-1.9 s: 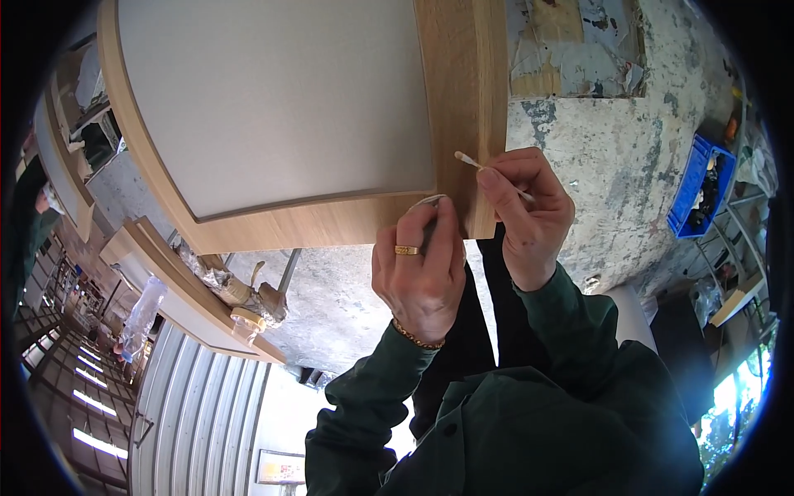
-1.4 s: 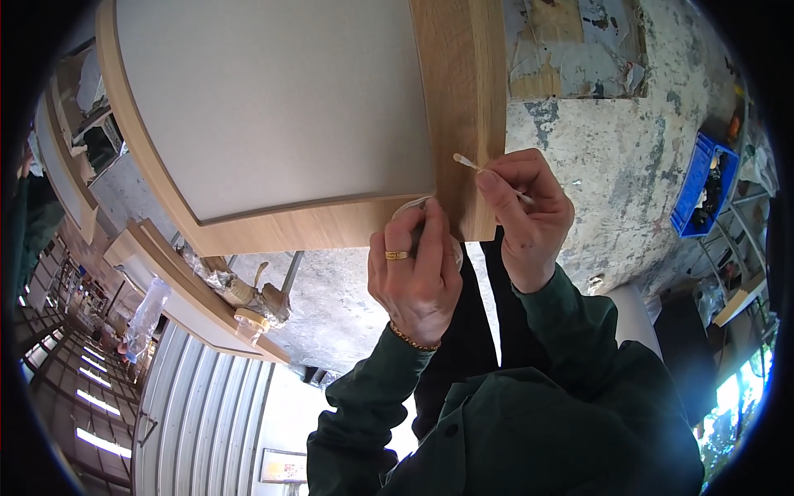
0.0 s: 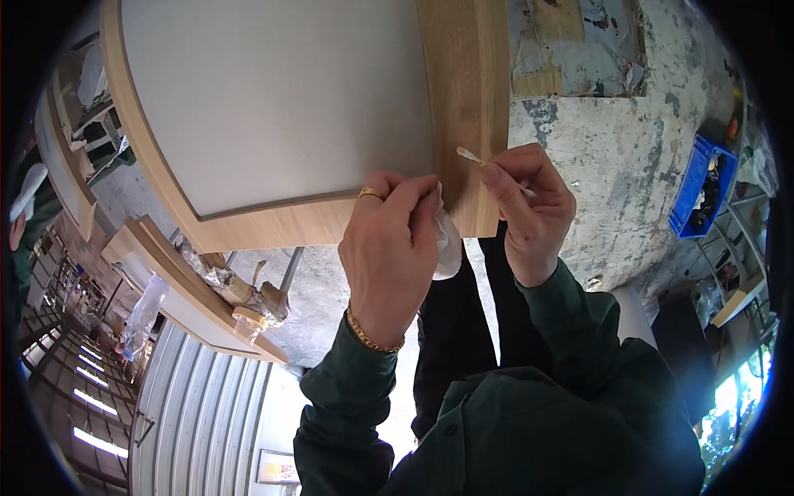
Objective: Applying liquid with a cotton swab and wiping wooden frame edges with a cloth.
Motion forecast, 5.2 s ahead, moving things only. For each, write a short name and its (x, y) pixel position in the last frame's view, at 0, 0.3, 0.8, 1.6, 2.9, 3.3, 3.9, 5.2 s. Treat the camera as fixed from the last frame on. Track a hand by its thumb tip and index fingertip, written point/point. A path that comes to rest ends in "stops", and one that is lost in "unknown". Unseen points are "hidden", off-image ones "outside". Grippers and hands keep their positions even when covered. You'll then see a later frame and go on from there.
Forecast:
cotton swab: (494, 171) (492, 173) (502, 164) (477, 221) (444, 214) (449, 217) (429, 222) (487, 236)
white cloth: (444, 236) (418, 217) (433, 184) (342, 228) (340, 203) (341, 204) (350, 202) (392, 229)
left hand: (431, 197)/(430, 187) (413, 212)/(422, 198) (431, 202)/(444, 185) (340, 206)/(359, 194) (349, 205)/(360, 196) (349, 204)/(361, 197) (353, 201)/(347, 183) (419, 189)/(412, 182)
right hand: (487, 172)/(495, 174) (484, 174)/(494, 173) (500, 169)/(501, 166) (471, 222)/(475, 218) (439, 214)/(448, 219) (442, 213)/(450, 219) (426, 220)/(436, 223) (480, 240)/(491, 243)

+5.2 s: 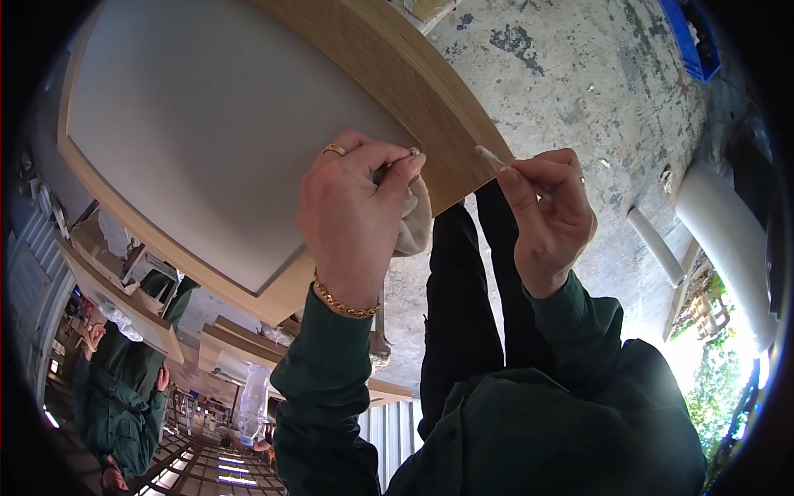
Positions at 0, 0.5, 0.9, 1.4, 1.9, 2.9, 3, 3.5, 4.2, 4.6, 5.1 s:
cotton swab: (504, 166) (482, 166) (425, 207) (427, 224) (389, 251) (334, 271) (329, 278) (294, 299) (286, 294) (284, 295) (288, 286)
white cloth: (412, 213) (370, 241) (327, 275) (335, 307) (347, 325) (413, 315) (420, 321) (473, 346) (458, 365) stops
left hand: (413, 162)/(404, 160) (371, 197)/(360, 194) (317, 250)/(309, 246) (324, 294)/(315, 292) (343, 304)/(278, 292) (413, 293)/(339, 274) (421, 299)/(349, 281) (457, 325)/(454, 305) (452, 345)/(451, 324) stops
right hand: (500, 173)/(512, 171) (474, 174)/(486, 172) (419, 208)/(431, 210) (429, 237)/(434, 230) (395, 256)/(386, 237) (342, 273)/(332, 266) (338, 282)/(330, 277) (303, 304)/(295, 299) (294, 295)/(284, 298) (290, 297)/(281, 300) (295, 290)/(287, 293)

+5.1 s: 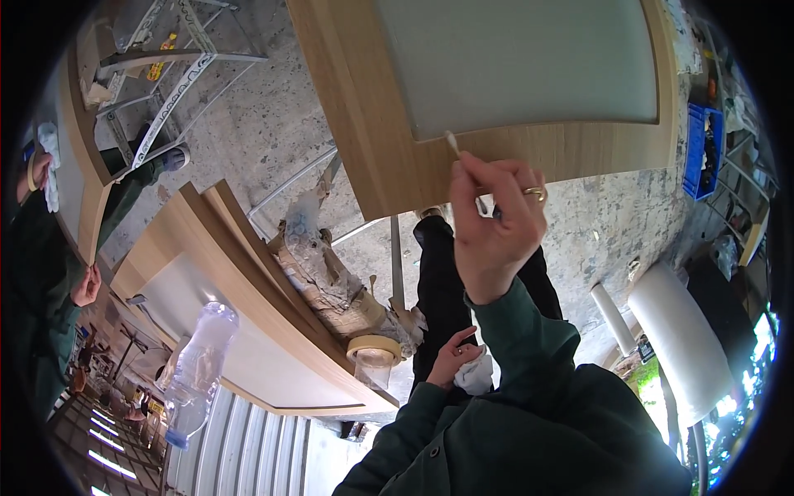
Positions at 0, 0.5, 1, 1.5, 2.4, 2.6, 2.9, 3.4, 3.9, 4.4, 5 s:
cotton swab: (460, 160) (451, 163) (466, 161) (465, 160) (517, 155) (518, 155) (516, 152) (521, 155) (538, 143) (509, 166) (502, 164)
white cloth: (474, 372) (476, 373) (476, 373) (466, 387) (405, 186) (404, 187) (411, 185) (462, 174) (490, 163) (422, 182) (421, 183)
left hand: (478, 350)/(474, 328) (478, 350)/(474, 329) (479, 349)/(475, 329) (475, 370)/(481, 360) (404, 156)/(412, 139) (407, 150)/(412, 141) (414, 146)/(417, 140) (455, 135)/(460, 128) (480, 137)/(486, 131) (418, 150)/(427, 143) (420, 149)/(424, 145)
right hand: (457, 173)/(460, 166) (450, 179)/(454, 162) (464, 178)/(469, 161) (465, 176)/(470, 160) (516, 168)/(523, 154) (516, 168)/(525, 155) (515, 168)/(523, 154) (522, 165)/(529, 151) (531, 161)/(541, 146) (507, 175)/(515, 156) (501, 176)/(507, 157)

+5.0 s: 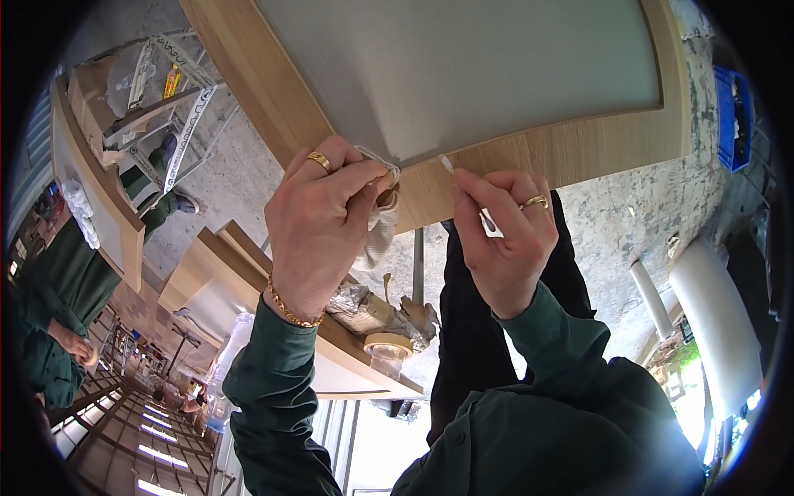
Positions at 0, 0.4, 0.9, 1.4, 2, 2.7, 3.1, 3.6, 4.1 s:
cotton swab: (462, 185) (494, 166) (581, 124) (533, 172) (506, 172) (551, 158) (588, 151) (578, 154) (578, 148)
white cloth: (380, 217) (389, 215) (400, 209) (410, 204) (446, 195) (465, 191) (534, 172) (530, 174) (519, 175)
left hand: (376, 183)/(378, 180) (384, 180)/(389, 170) (540, 139)/(540, 138) (402, 169)/(411, 160) (443, 158)/(445, 156) (462, 150)/(464, 144) (525, 133)/(524, 133) (527, 128)/(525, 121) (520, 129)/(520, 125)
right hand: (465, 195)/(463, 178) (496, 185)/(502, 166) (588, 157)/(590, 133) (527, 183)/(531, 165) (507, 182)/(507, 165) (547, 169)/(554, 152) (581, 161)/(590, 144) stops

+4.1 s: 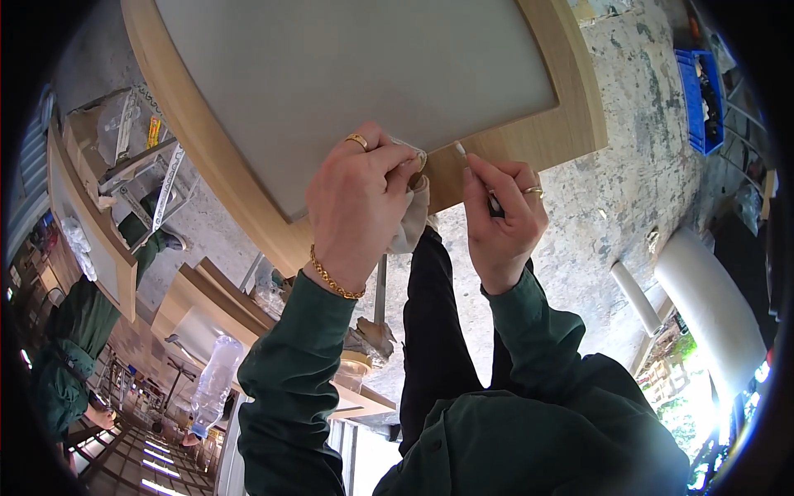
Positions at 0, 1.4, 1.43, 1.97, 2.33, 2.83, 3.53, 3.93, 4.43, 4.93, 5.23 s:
cotton swab: (471, 167) (537, 151) (533, 151) (512, 156) (503, 155) (497, 157) (546, 139) (530, 141) (542, 137) (590, 133) (603, 141)
white cloth: (412, 202) (395, 213) (399, 211) (426, 200) (417, 204) (420, 205) (415, 205) (415, 205) (424, 200) (526, 159) (492, 173)
left hand: (408, 162)/(409, 158) (395, 171)/(393, 161) (394, 172)/(392, 161) (425, 155)/(424, 145) (414, 160)/(412, 154) (415, 159)/(415, 155) (407, 162)/(406, 152) (414, 160)/(412, 154) (423, 157)/(422, 151) (524, 113)/(523, 114) (494, 129)/(490, 126)
right hand: (472, 177)/(474, 162) (537, 159)/(541, 149) (533, 160)/(537, 149) (511, 165)/(516, 153) (503, 166)/(506, 153) (500, 169)/(500, 151) (545, 149)/(546, 136) (531, 154)/(533, 140) (542, 149)/(544, 136) (588, 142)/(594, 131) (599, 146)/(605, 137)

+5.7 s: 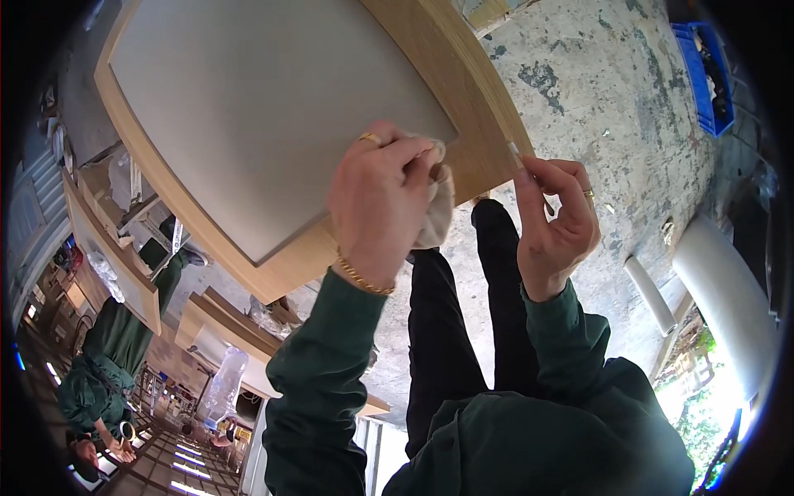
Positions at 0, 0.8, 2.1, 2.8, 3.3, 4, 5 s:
cotton swab: (524, 167) (520, 163) (530, 155) (418, 153) (365, 178) (213, 273) hidden
white cloth: (435, 202) (456, 190) (353, 250) (329, 259) (282, 294) (371, 383) (434, 397)
left hand: (428, 154)/(428, 156) (444, 145)/(446, 143) (345, 256)/(340, 222) (327, 261)/(307, 236) (276, 283)/(259, 267) (353, 354)/(368, 336) (411, 384)/(423, 371)
right hand: (521, 173)/(525, 162) (523, 172)/(527, 160) (534, 166)/(531, 153) (428, 171)/(416, 148) (376, 193)/(362, 174) (217, 278)/(212, 265) (347, 378)/(343, 378)

